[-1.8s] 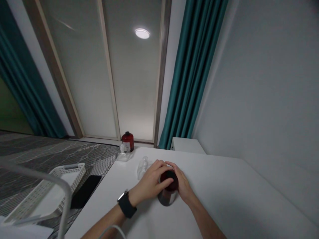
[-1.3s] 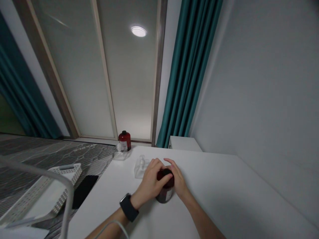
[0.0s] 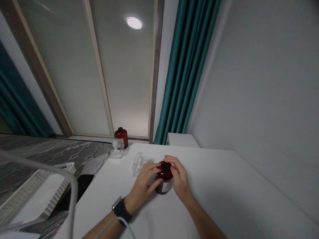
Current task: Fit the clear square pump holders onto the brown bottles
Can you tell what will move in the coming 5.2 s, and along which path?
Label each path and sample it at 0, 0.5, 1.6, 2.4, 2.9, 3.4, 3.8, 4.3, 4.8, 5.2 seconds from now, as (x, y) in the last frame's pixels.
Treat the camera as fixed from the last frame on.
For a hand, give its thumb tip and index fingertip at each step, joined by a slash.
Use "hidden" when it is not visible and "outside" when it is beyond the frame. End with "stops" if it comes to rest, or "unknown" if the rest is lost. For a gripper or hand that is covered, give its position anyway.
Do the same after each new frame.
brown bottle with white label: (164, 179) (165, 179) (164, 179) (164, 178) (165, 177) (165, 177) (165, 178) (164, 177) (170, 172) (170, 169)
black bottle cap: (166, 165) (167, 165) (167, 164) (170, 160) (182, 168) (184, 171) hidden hidden hidden hidden
right hand: (172, 164)/(164, 162) (170, 165)/(164, 162) (167, 166)/(166, 161) (171, 163)/(172, 157) (182, 169)/(176, 165) (185, 174)/(182, 172) (182, 167)/(178, 163) (166, 175)/(172, 155) (174, 166)/(171, 157) (172, 167)/(173, 151)

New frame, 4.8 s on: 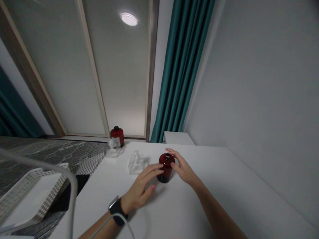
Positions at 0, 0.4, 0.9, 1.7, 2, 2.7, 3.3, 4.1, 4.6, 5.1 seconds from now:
brown bottle with white label: (166, 168) (166, 166) (167, 163) (167, 150) stops
clear square dispenser bottle: (137, 165) (137, 165) (137, 165) (137, 165) (137, 165) (140, 168) (151, 173) stops
white pump head with tube: (137, 155) (137, 155) (137, 155) (137, 155) (137, 155) (142, 159) (156, 170) (156, 169) (154, 163) (156, 167)
left hand: (156, 186)/(165, 173) (153, 186)/(163, 171) (148, 175)/(158, 171) (144, 180)/(151, 180) (140, 176)/(146, 176) (140, 174)/(138, 156) (152, 181)/(148, 164) (152, 181)/(148, 164) (151, 180)/(148, 165) (154, 184)/(150, 166)
right hand: (170, 163)/(167, 154) (168, 164)/(169, 148) (166, 163)/(169, 151) (167, 151)/(169, 139) (168, 150)/(170, 139) (162, 166)/(160, 158) (152, 172)/(154, 169) (157, 170)/(158, 158) (158, 168)/(160, 154) (154, 170)/(158, 156)

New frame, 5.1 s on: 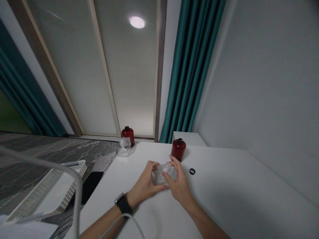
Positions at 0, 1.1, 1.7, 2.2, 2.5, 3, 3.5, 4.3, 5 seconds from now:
white pump head with tube: (167, 168) (166, 168) (167, 167) (167, 167) (167, 167) (168, 167) (178, 162) (184, 161) (180, 160)
right hand: (165, 172)/(169, 157) (167, 174)/(169, 157) (170, 173)/(169, 157) (166, 174)/(169, 157) (169, 175)/(169, 157) (166, 173)/(167, 158) (174, 166)/(178, 152) (179, 163)/(186, 151) (177, 162)/(182, 150)

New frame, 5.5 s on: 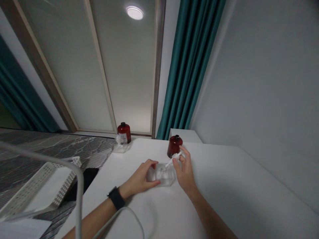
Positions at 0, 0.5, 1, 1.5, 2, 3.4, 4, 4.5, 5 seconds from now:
white pump head with tube: (177, 156) (180, 155) (185, 153) (194, 155) (197, 157) stops
right hand: (174, 159)/(179, 147) (178, 157)/(185, 144) (182, 156)/(184, 143) (192, 158)/(190, 147) (194, 159)/(194, 151) (198, 159)/(195, 154) (194, 160)/(191, 155) (184, 153)/(183, 145) (172, 142)/(181, 137)

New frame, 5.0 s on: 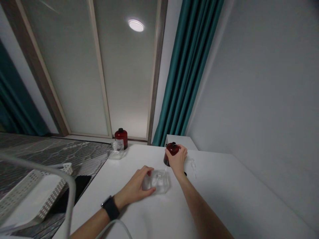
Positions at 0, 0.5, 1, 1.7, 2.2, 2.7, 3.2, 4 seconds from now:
brown bottle with white label: (171, 154) (171, 156) (171, 162) (172, 164) (174, 171) (172, 175) (171, 179) (172, 185)
clear square dispenser bottle: (158, 181) (157, 181) (155, 179) (153, 176) (153, 177) (155, 179) (153, 182) (154, 185)
left hand: (153, 188)/(155, 172) (152, 188)/(155, 171) (151, 185)/(152, 169) (149, 182)/(150, 168) (149, 183)/(150, 168) (155, 189)/(153, 170) (154, 191)/(152, 172) (155, 196)/(154, 174)
right hand: (168, 148)/(177, 144) (169, 151)/(176, 147) (174, 163)/(177, 156) (168, 165)/(175, 153) (168, 169)/(176, 157) (166, 174)/(174, 161) (165, 180)/(168, 163) (169, 194)/(161, 172)

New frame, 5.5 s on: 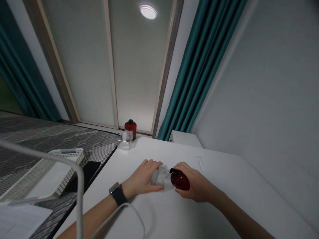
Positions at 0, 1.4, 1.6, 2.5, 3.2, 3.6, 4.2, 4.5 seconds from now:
left hand: (163, 189)/(164, 166) (162, 193)/(162, 171) stops
right hand: (179, 189)/(172, 173) (180, 190)/(167, 171) (180, 190)/(167, 171) (179, 188)/(164, 169) stops

